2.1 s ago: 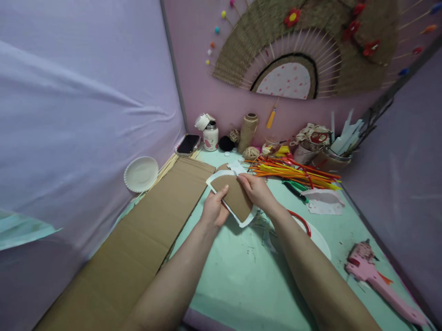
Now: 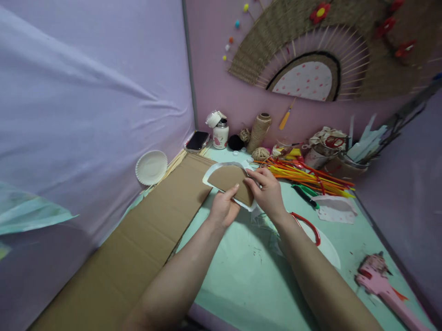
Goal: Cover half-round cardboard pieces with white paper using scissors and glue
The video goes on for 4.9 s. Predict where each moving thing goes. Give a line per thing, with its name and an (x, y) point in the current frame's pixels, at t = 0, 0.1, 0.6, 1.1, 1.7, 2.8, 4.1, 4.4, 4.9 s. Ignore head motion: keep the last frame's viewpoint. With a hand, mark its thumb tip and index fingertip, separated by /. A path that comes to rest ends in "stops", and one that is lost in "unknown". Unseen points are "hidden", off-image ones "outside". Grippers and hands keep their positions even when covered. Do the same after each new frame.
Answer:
left hand: (241, 184)/(237, 174) (238, 183)/(236, 172) (232, 179)/(232, 171) (239, 184)/(241, 177) (241, 184)/(238, 176) (228, 177)/(225, 170) (231, 179)/(227, 170) stops
right hand: (247, 177)/(242, 170) (245, 179)/(240, 168) (252, 174)/(247, 161) unknown

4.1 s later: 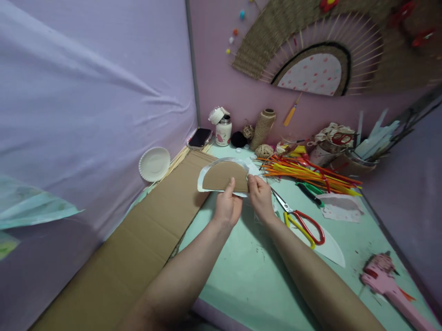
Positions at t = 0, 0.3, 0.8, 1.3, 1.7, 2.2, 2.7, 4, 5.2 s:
half-round cardboard piece on white paper: (224, 177) (225, 178) (225, 177) (233, 179) (232, 177) (236, 179) (225, 175) (235, 178) (235, 176)
scissors with red and yellow handles: (294, 217) (294, 217) (294, 217) (294, 217) (294, 217) (309, 210) (301, 205) (291, 215) (290, 216)
left hand: (234, 176)/(230, 167) (235, 177)/(230, 168) (234, 176)/(232, 168) (240, 179)/(240, 175) (237, 178)/(236, 173) (243, 182)/(242, 174) (231, 178)/(232, 169) (248, 184)/(246, 176) (246, 184)/(243, 174)
right hand: (250, 174)/(250, 188) (248, 175)/(253, 190) (249, 173)/(250, 180) (256, 167)/(256, 177) (288, 198)/(287, 200) (301, 223)/(302, 225) (277, 223)/(281, 216) (272, 224)/(277, 228) (272, 221)/(280, 229)

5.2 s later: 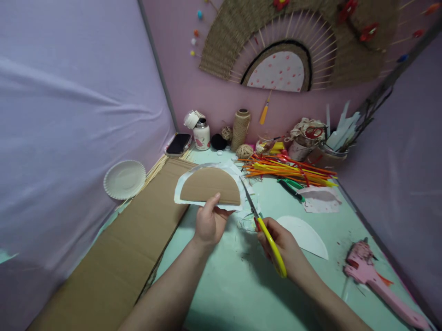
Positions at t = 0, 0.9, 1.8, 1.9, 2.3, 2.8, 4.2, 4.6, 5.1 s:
half-round cardboard piece on white paper: (209, 186) (212, 189) (214, 187) (214, 187) (213, 186) (216, 188) (217, 189) (224, 196) (221, 195)
scissors with red and yellow handles: (262, 226) (263, 224) (269, 215) stops
brown pot of glue sticks and twigs: (329, 155) (329, 155) (329, 155) (329, 155) (327, 152) (334, 152) (340, 160) (340, 161) (358, 161)
left hand: (221, 193)/(219, 182) (219, 193)/(222, 182) (220, 192)/(221, 181) (220, 192)/(221, 180) (220, 191)/(220, 180) (221, 192)/(221, 180) (220, 194)/(220, 182) (225, 198)/(224, 189) (223, 197)/(223, 189)
right hand: (250, 230)/(261, 236) (252, 231)/(260, 233) (282, 207)/(287, 205) (306, 189)/(307, 189) (326, 159)/(333, 152) (332, 157)/(338, 150) (342, 169)/(344, 153) (331, 172)/(332, 158) (342, 171)/(345, 156)

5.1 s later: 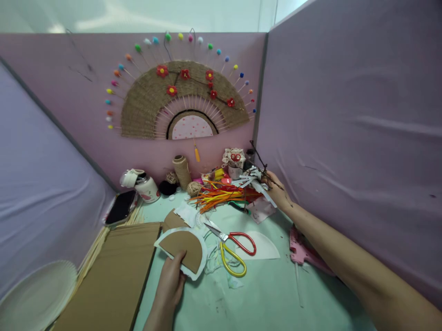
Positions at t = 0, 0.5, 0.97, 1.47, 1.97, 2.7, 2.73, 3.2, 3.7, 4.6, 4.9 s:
half-round cardboard piece on white paper: (182, 250) (182, 250) (182, 251) (183, 252) (183, 252) (183, 253) (184, 254) (184, 255) (160, 284) stops
brown pot of glue sticks and twigs: (257, 183) (259, 183) (259, 176) stops
clear jar with label: (235, 170) (235, 170) (235, 170) (235, 170) (235, 170) (235, 170) (236, 170) (236, 170) (218, 198) (173, 223) (185, 225)
bundle of cream lace ribbon: (233, 156) (233, 156) (233, 156) (233, 156) (233, 156) (232, 155) (232, 155) (231, 153) (208, 172) (167, 196) (184, 198)
left hand: (185, 250)/(184, 240) (186, 250)/(184, 240) (186, 250)/(185, 241) (188, 251)/(187, 242) (191, 252)/(190, 242) (192, 253)/(192, 243) (192, 253)/(192, 243) (187, 255)/(174, 241) (226, 231)/(199, 207) (148, 228)/(179, 214) (162, 226)/(192, 216)
right hand: (261, 184)/(259, 173) (261, 185)/(258, 174) (258, 177)/(262, 172) (256, 179)/(260, 170) (230, 171)/(234, 167) unknown

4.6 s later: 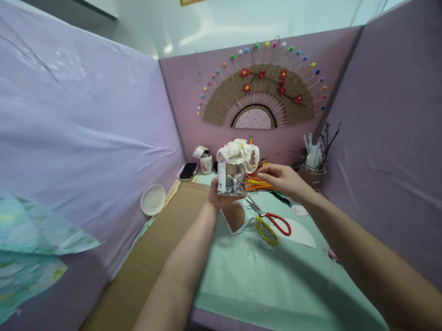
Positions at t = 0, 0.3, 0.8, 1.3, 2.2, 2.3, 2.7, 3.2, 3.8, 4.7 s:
clear jar with label: (231, 178) (238, 184) (250, 202) (248, 206) (238, 210) (238, 211) (242, 208) (246, 214) stops
bundle of cream lace ribbon: (238, 154) (248, 158) (261, 176) (272, 182) (296, 185) (290, 188) (273, 198) stops
golden thread spool: (233, 170) (237, 174) (251, 193) (251, 200) (240, 206) (239, 206) (233, 209) (248, 214) (249, 215) (248, 211)
left hand: (219, 173)/(237, 174) (225, 177)/(245, 179) (239, 194)/(259, 202) (233, 204)/(239, 201) (219, 209)/(232, 200) (220, 211)/(234, 201) (221, 209)/(232, 203) (230, 207)/(236, 204) stops
right hand: (256, 175)/(255, 175) (251, 175)/(248, 174) (261, 176)/(256, 178) (262, 184)/(266, 173) (284, 181)/(285, 175) (276, 191)/(283, 181) (268, 193)/(268, 187) (252, 220)/(247, 208) (257, 209)/(255, 211) (255, 207)/(254, 212)

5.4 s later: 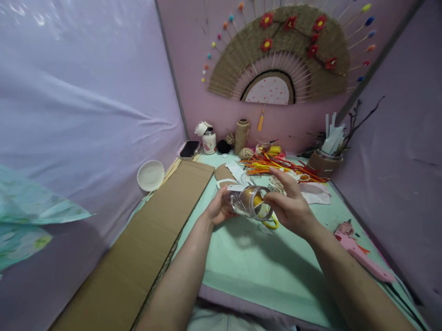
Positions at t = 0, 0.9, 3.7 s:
clear jar with label: (247, 201) (253, 209) (229, 190)
left hand: (228, 185)/(238, 193) (235, 187)/(248, 190) (205, 182)/(218, 175)

